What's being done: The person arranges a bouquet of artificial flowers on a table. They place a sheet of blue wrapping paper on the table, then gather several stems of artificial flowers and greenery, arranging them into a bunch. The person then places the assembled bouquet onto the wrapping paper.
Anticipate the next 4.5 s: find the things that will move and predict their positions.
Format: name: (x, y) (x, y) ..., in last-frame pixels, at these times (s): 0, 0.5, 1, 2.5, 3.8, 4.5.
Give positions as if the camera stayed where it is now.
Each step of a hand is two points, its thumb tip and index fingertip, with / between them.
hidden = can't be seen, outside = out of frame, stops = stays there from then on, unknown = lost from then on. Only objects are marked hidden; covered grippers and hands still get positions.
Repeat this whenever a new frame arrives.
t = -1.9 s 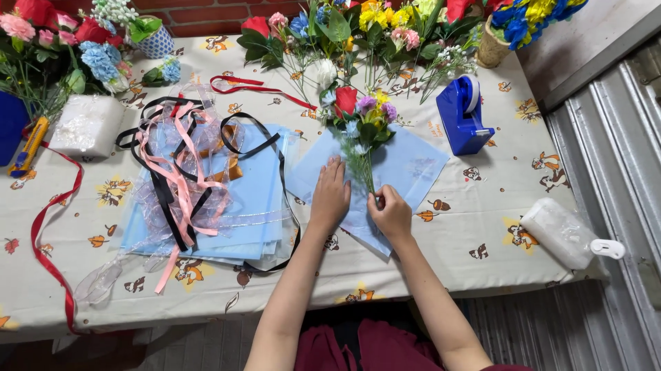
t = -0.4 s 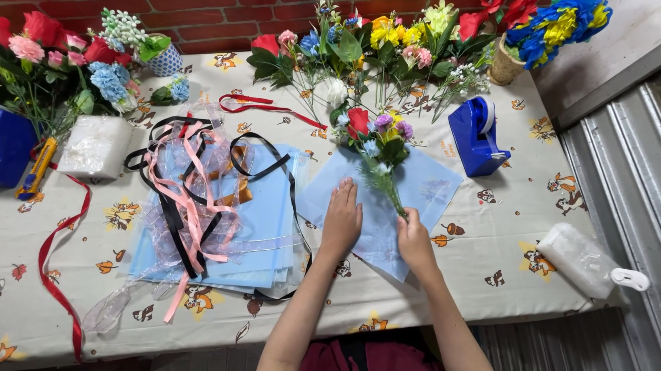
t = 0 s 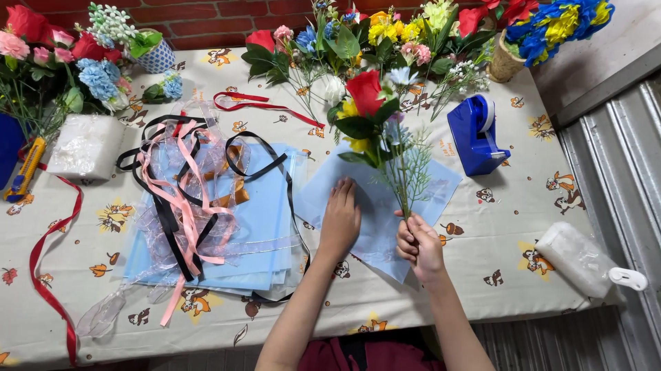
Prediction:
bouquet of artificial flowers: (384, 134) (376, 154) (391, 133) (379, 155) stops
right hand: (410, 219)/(396, 213) (390, 229)/(404, 216) (411, 218)/(411, 210) (391, 224)/(395, 221) (389, 225)/(390, 220) (381, 245)/(391, 237)

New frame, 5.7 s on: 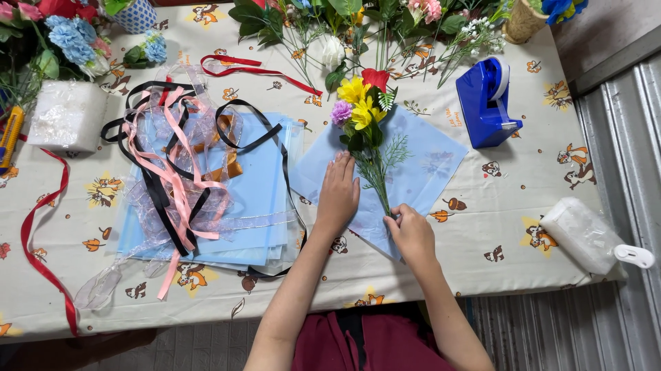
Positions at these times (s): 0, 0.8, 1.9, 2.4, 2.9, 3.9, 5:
left hand: (358, 179)/(354, 159) (357, 177)/(370, 158) (356, 176)/(369, 155) (358, 177)/(355, 150) (370, 194)/(381, 190) (378, 199)/(379, 198) (380, 202)/(377, 197)
right hand: (387, 220)/(394, 214) (381, 222)/(391, 216) (385, 218)/(377, 201) (388, 221)/(377, 203) (387, 221)/(378, 203) (392, 229)/(390, 213) (389, 235)/(392, 237)

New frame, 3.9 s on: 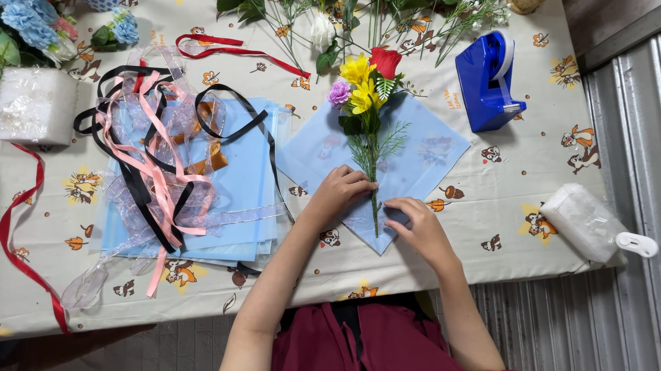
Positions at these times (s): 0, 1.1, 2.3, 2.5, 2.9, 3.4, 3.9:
left hand: (371, 190)/(372, 189) (373, 192)/(370, 188) (373, 234)/(376, 188) (373, 234)/(376, 187) (373, 235)/(375, 187) (373, 233)/(376, 188) (382, 235)/(376, 188)
right hand: (386, 222)/(384, 205) (383, 226)/(386, 228) (385, 228)/(391, 231) (383, 229)/(391, 232) (391, 216)/(399, 226) (385, 230)/(394, 232) (386, 230)/(394, 233)

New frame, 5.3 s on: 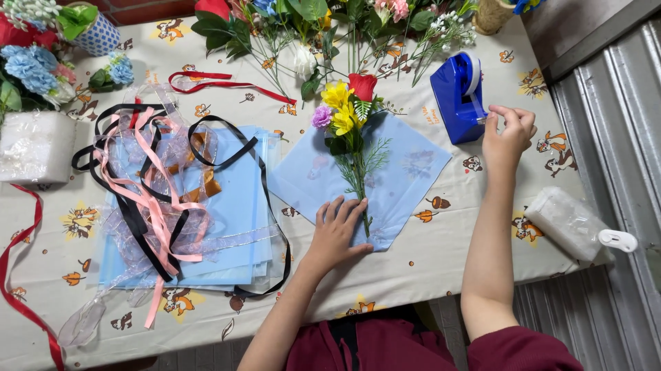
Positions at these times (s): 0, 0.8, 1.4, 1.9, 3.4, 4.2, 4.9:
right hand: (492, 116)/(490, 111) (446, 123)/(479, 115) (464, 104)/(464, 111) (465, 107)/(464, 115) (469, 155)/(465, 153) (380, 241)/(370, 211) (371, 240)/(370, 214)

